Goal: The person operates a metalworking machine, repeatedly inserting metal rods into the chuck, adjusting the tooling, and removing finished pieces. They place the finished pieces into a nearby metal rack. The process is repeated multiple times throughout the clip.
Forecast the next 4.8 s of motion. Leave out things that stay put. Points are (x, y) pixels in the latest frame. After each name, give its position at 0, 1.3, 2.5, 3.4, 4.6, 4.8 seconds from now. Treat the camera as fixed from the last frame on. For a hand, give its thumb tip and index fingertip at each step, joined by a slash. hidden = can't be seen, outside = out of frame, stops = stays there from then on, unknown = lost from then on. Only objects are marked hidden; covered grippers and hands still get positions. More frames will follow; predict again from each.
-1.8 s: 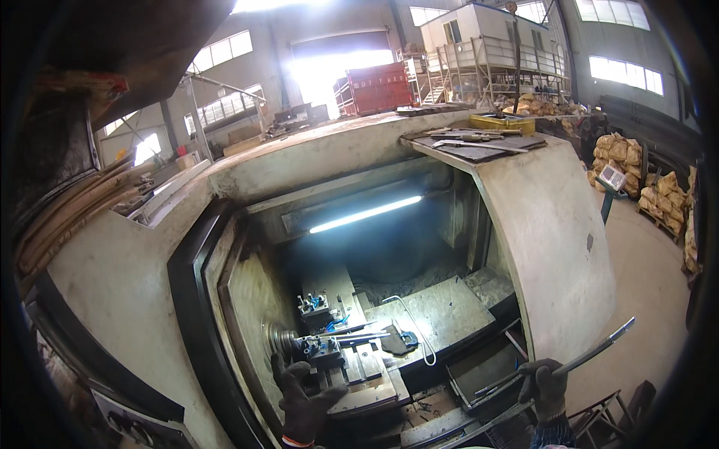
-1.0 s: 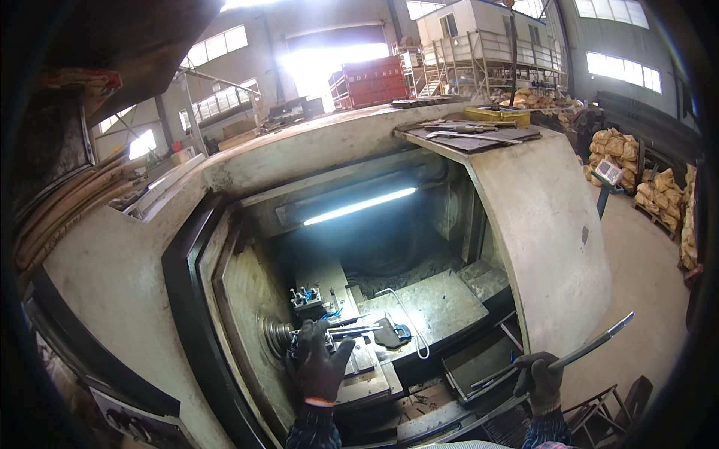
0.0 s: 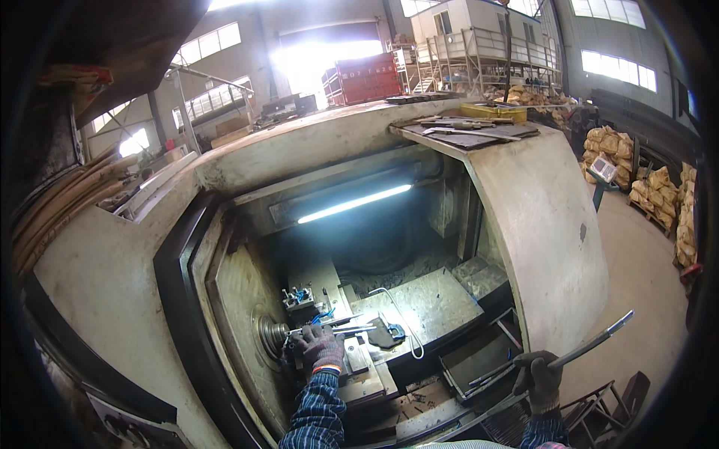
steel rod with machined end: (556, 363) (539, 375) (481, 372) (307, 328) (285, 329) (286, 331)
steel rod with machined end: (297, 332) (294, 333) (329, 328) hidden hidden hidden
left hand: (341, 335)/(325, 328) (332, 313)/(321, 308) (378, 313)/(368, 297) (158, 441)/(135, 434) (159, 442)/(146, 436) (167, 447)/(153, 439)
right hand: (538, 359)/(520, 361) (522, 368)/(505, 371) (458, 371)/(457, 367) (316, 327)/(324, 327) (293, 348)/(292, 329) (293, 348)/(290, 329)

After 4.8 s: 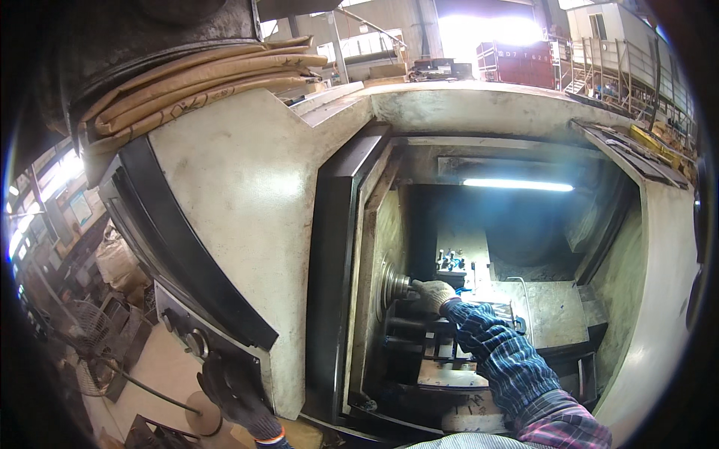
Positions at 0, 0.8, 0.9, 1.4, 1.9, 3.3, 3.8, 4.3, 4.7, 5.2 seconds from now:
bunch of steel rods: hidden (461, 313) (463, 317) (475, 336) (492, 409) outside outside outside outside hidden
left hand: (235, 376)/(221, 362) (250, 374)/(245, 364) (254, 376)/(243, 365) (375, 408)/(369, 389) (421, 407)/(425, 388) unknown
right hand: (413, 306)/(417, 287) (488, 337)/(478, 302) (483, 341)/(478, 304) (490, 355)/(487, 333) (484, 436)/(497, 414) outside outside outside outside outside

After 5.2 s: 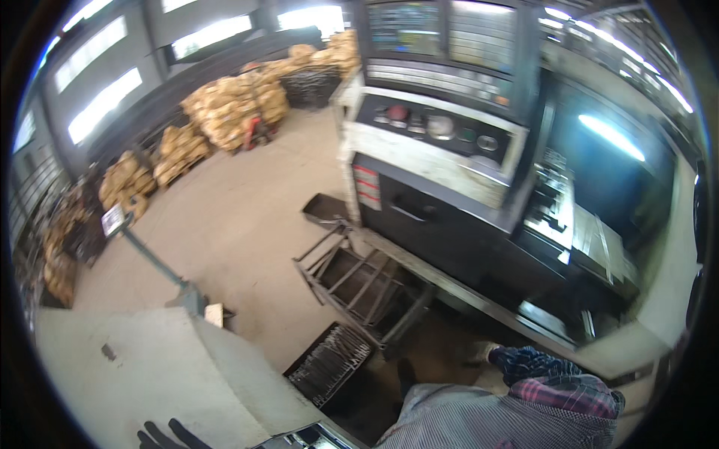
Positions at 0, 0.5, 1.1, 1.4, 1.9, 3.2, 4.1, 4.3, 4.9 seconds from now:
steel rod: hidden (593, 321) (578, 324) (575, 326) (572, 305) (615, 274) (538, 174) (535, 175) (541, 188)
steel rod with shiny tip: hidden (547, 170) (547, 170) (547, 170) (547, 170) (607, 170) (423, 225) (381, 216) (405, 222)
left hand: (172, 422)/(149, 428) (236, 399)/(202, 399) (526, 198)/(513, 178) (542, 173)/(538, 151) (586, 213)/(586, 199) (601, 185)/(602, 180) (449, 158)/(425, 160) (430, 168)/(407, 171) (414, 155)/(399, 144)
right hand: (462, 364)/(462, 357) (553, 333)/(558, 327) (566, 324)/(570, 324) (563, 320)/(563, 322) (565, 320)/(568, 319) (598, 283)/(606, 275) (544, 180)/(539, 177) (542, 183)/(538, 179) (568, 204)/(568, 203)

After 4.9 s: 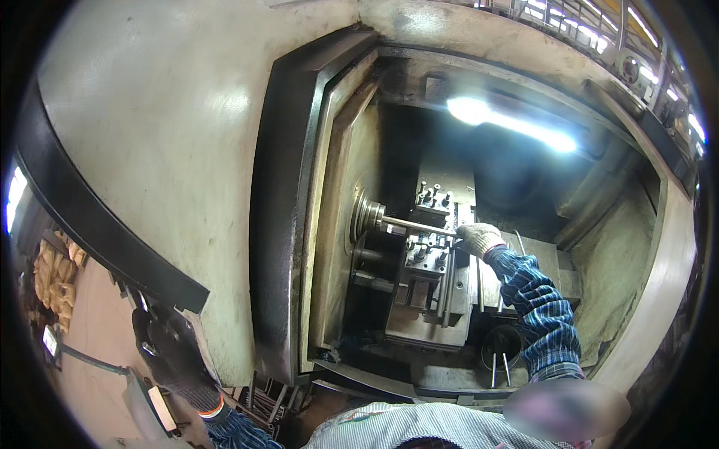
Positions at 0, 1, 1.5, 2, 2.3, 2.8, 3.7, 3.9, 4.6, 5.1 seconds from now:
steel rod: (418, 227) (392, 211) (391, 209) hidden hidden hidden hidden hidden hidden hidden
steel rod with shiny tip: (197, 384) (257, 390) (242, 385) outside outside (217, 444) (218, 413) (214, 408) (227, 418) (265, 438)
left hand: (156, 331)/(139, 316) (168, 335)/(158, 313) (203, 340)/(189, 318) outside outside unknown
right hand: (465, 242)/(464, 237) (402, 231)/(393, 207) (393, 205)/(399, 190) (392, 221)/(397, 189) outside outside (223, 421)/(227, 419) (219, 418)/(224, 415) (231, 422)/(236, 420) (267, 441)/(269, 439)

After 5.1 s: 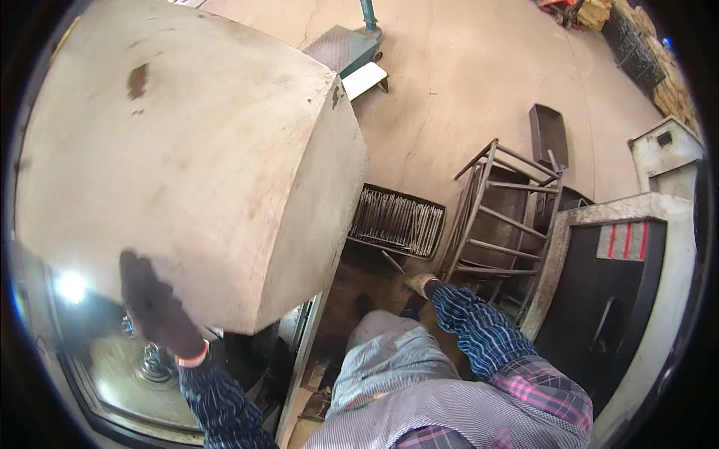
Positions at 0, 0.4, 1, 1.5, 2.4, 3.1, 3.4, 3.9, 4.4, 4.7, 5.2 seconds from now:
steel rod with machined end: hidden hidden hidden hidden hidden hidden hidden (147, 307) (158, 320) stops
steel rod with shiny tip: (401, 269) (377, 249) (379, 229) (385, 257) (317, 340) (242, 362) (244, 350) (246, 335) (183, 340) (140, 341) (142, 348)
left hand: (145, 279)/(126, 260) (159, 239)/(134, 216) (187, 215)/(172, 201) (160, 251)/(149, 235) (188, 279)/(162, 257) (144, 305)/(141, 304) (163, 349)/(160, 349) (174, 280)/(175, 272) (137, 324)/(141, 323) (133, 411)/(123, 412) outside
right hand: (402, 279)/(403, 278) (372, 263)/(376, 267) (376, 244)/(378, 249) (386, 274)/(387, 274) (347, 331)/(342, 322) (276, 367)/(274, 350) (283, 352)/(277, 336) (281, 345)/(279, 325) (212, 334)/(214, 322) (158, 324)/(160, 317) (151, 328)/(149, 322)

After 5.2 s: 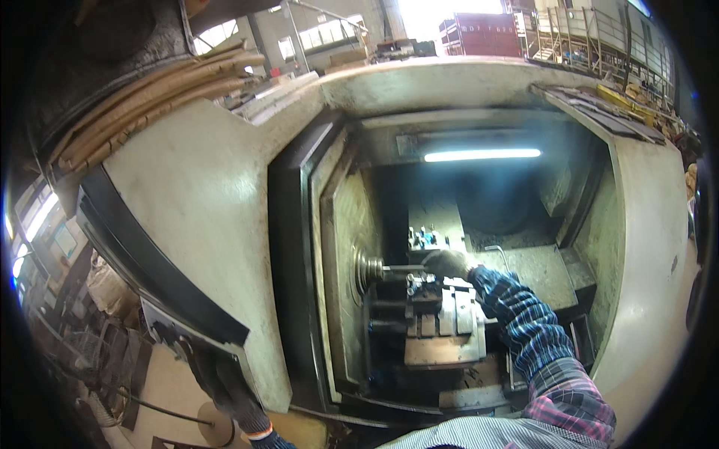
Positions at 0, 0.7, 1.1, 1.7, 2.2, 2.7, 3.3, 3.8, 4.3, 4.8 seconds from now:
steel rod with shiny tip: (409, 268) (412, 269) (388, 265) (386, 267) (390, 268) (390, 268) (390, 268) hidden hidden hidden
left hand: (220, 367)/(204, 348) (226, 366)/(200, 359) (228, 369)/(201, 360) (234, 369)/(219, 363) (347, 403)/(303, 364) (282, 388)/(340, 331) (330, 381)/(436, 370) (486, 439)/outside unknown
right hand: (424, 271)/(423, 264) (436, 272)/(441, 270) (385, 284)/(395, 274) (380, 273)/(398, 257) (383, 266)/(394, 245) (386, 279)/(394, 256) (482, 357)/(503, 331) outside unknown

